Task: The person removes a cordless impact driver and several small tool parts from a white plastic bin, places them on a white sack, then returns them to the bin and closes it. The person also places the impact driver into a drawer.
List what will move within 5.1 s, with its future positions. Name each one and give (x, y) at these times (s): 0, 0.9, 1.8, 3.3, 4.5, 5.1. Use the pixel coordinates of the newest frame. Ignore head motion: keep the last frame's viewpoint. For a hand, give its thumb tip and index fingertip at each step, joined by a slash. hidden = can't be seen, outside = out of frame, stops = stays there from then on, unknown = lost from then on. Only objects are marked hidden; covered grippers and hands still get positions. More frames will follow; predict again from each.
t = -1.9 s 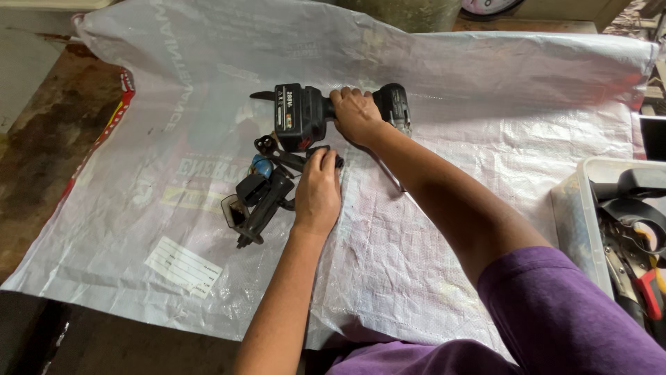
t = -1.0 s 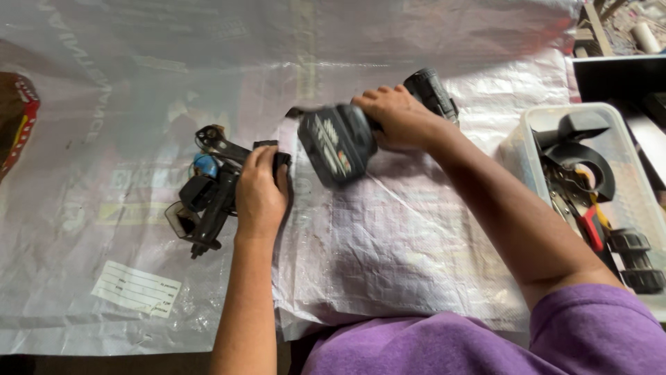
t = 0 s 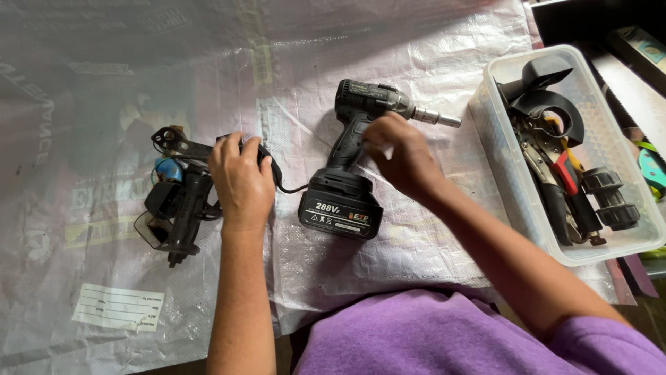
cordless impact driver: (350, 149) (363, 162) (391, 180) (381, 176) stops
black side handle grip: (187, 219) (187, 219) (187, 219) (185, 186) (255, 232) (264, 249)
black horn with bracket and green wire: (216, 166) (216, 166) (216, 166) (229, 174) (235, 171) (235, 171)
black horn with T-shaped bracket: (163, 199) (163, 199) (163, 199) (163, 199) (164, 191) (185, 208)
left hand: (269, 158)/(255, 140) (345, 185)/(345, 187) (353, 208)/(351, 192) (183, 220)/(159, 197) (169, 196)/(148, 180) (200, 217)/(183, 205)
right hand: (362, 143)/(362, 139) (344, 158)/(353, 168) (383, 205)/(386, 179) (248, 185)/(233, 182) (270, 243)/(270, 214) (290, 254)/(278, 232)

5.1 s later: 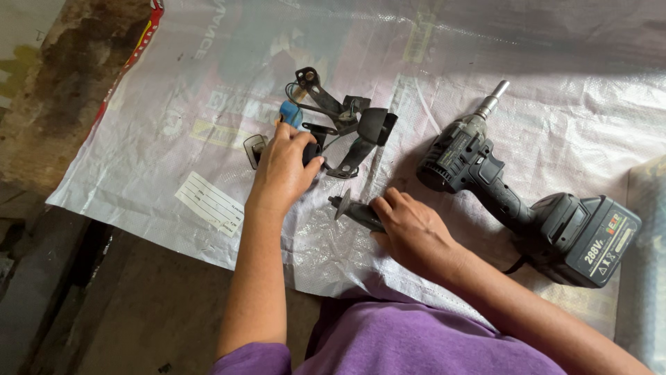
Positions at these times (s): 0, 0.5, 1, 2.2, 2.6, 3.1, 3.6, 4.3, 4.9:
black side handle grip: (362, 214) (378, 221) stops
black horn with bracket and green wire: (371, 132) (359, 136) (415, 109) outside outside outside outside outside outside
black horn with T-shaped bracket: (311, 148) (311, 146) (324, 152) (342, 170) stops
left hand: (322, 161)/(312, 144) (315, 160)/(311, 140) (338, 163)/(330, 143) (591, 52)/(597, 62) outside outside outside outside outside
right hand: (383, 228)/(380, 204) (374, 147)/(345, 109) (399, 123)/(406, 95) outside outside outside outside outside outside

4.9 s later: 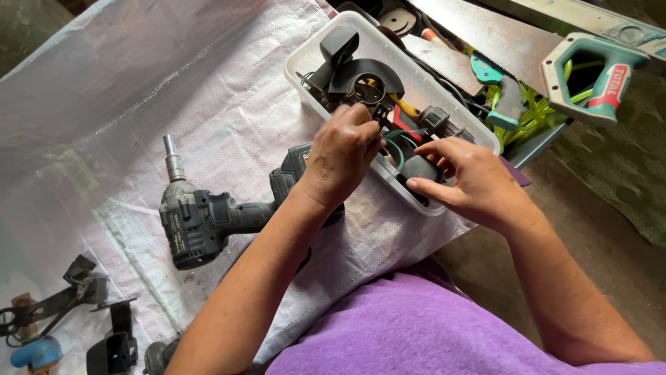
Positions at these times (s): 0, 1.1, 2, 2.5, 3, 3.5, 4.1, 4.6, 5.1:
black horn with long perforated bracket: (57, 302) (57, 302) (57, 302) (37, 309) (47, 291) outside (63, 236) (259, 119) (413, 115)
left hand: (385, 141)/(375, 142) (381, 151)/(341, 95) (192, 241)/(123, 212) (101, 277)/(66, 263) (67, 278)/(49, 265) outside outside (227, 132)/(223, 105) (401, 115)/(385, 107)
right hand: (409, 186)/(421, 155) (373, 167)/(370, 123) (198, 233)/(172, 172) (157, 270)/(125, 219) (155, 273)/(122, 224) (129, 284)/(55, 229) (115, 244)/(69, 221) (290, 141)/(288, 126) (438, 138)/(438, 125)

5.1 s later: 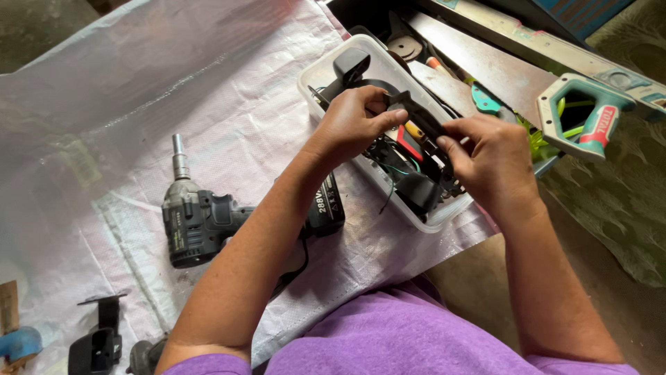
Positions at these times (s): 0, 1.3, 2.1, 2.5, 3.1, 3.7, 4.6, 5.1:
black horn with long perforated bracket: (418, 117) (437, 125) (427, 130) (432, 129) (422, 135) (409, 134) (373, 140) (374, 141)
left hand: (407, 116)/(392, 109) (376, 120)/(389, 110) (384, 119)/(395, 111) (394, 113)/(405, 107) (377, 108)/(387, 111) (356, 116)/(368, 113) (360, 164)/(361, 150) (360, 133)/(364, 140)
right hand: (442, 139)/(442, 127) (459, 148)/(459, 135) (438, 150)/(433, 138) (441, 161)/(444, 134) (447, 168)/(447, 158) (430, 148)/(428, 138) (365, 165)/(379, 159) (377, 153)/(379, 141)

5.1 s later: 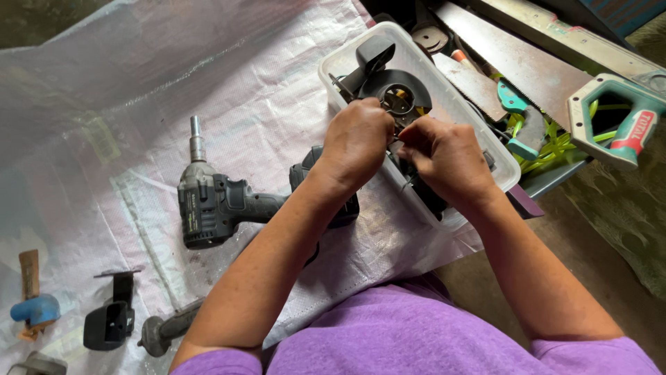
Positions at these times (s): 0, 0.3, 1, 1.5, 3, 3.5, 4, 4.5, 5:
left hand: (383, 129)/(387, 137) (379, 116)/(383, 123) (373, 162)/(359, 122) (244, 203)/(178, 169) (154, 225)/(88, 205) (148, 228)/(79, 212) stops
right hand: (401, 151)/(402, 138) (403, 154)/(400, 140) (378, 148)/(379, 107) (245, 194)/(242, 139) (160, 205)/(142, 148) (157, 206)/(140, 147) (165, 204)/(148, 145) (166, 204)/(145, 146) (162, 208)/(145, 149)

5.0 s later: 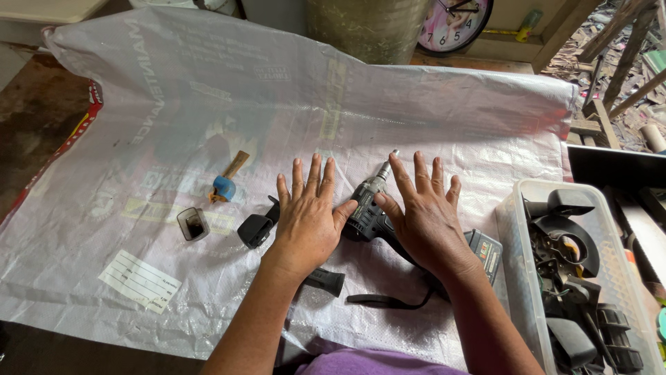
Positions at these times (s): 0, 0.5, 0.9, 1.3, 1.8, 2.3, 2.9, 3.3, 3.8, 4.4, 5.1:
black horn with T-shaped bracket: (257, 228) (257, 228) (257, 228) (257, 228) (257, 228) (257, 228) (257, 220) (291, 198) (447, 193) (577, 230) (581, 247)
left hand: (355, 202)/(328, 160) (348, 201)/(321, 158) (338, 200)/(310, 159) (321, 198)/(293, 161) (248, 186)/(214, 153) (258, 221)/(231, 186) (258, 209)/(254, 210) (289, 182)/(294, 187) (431, 175)/(424, 175) (561, 244)/(547, 218) (578, 246)/(554, 237)
right hand: (377, 198)/(394, 157) (375, 197)/(391, 157) (361, 196)/(376, 155) (354, 196)/(368, 154) (313, 193)/(322, 146) (290, 213)/(276, 164) (286, 207)/(269, 189) (314, 214)/(308, 183) (446, 220)/(456, 181) (568, 271)/(592, 235) (598, 286)/(600, 268)

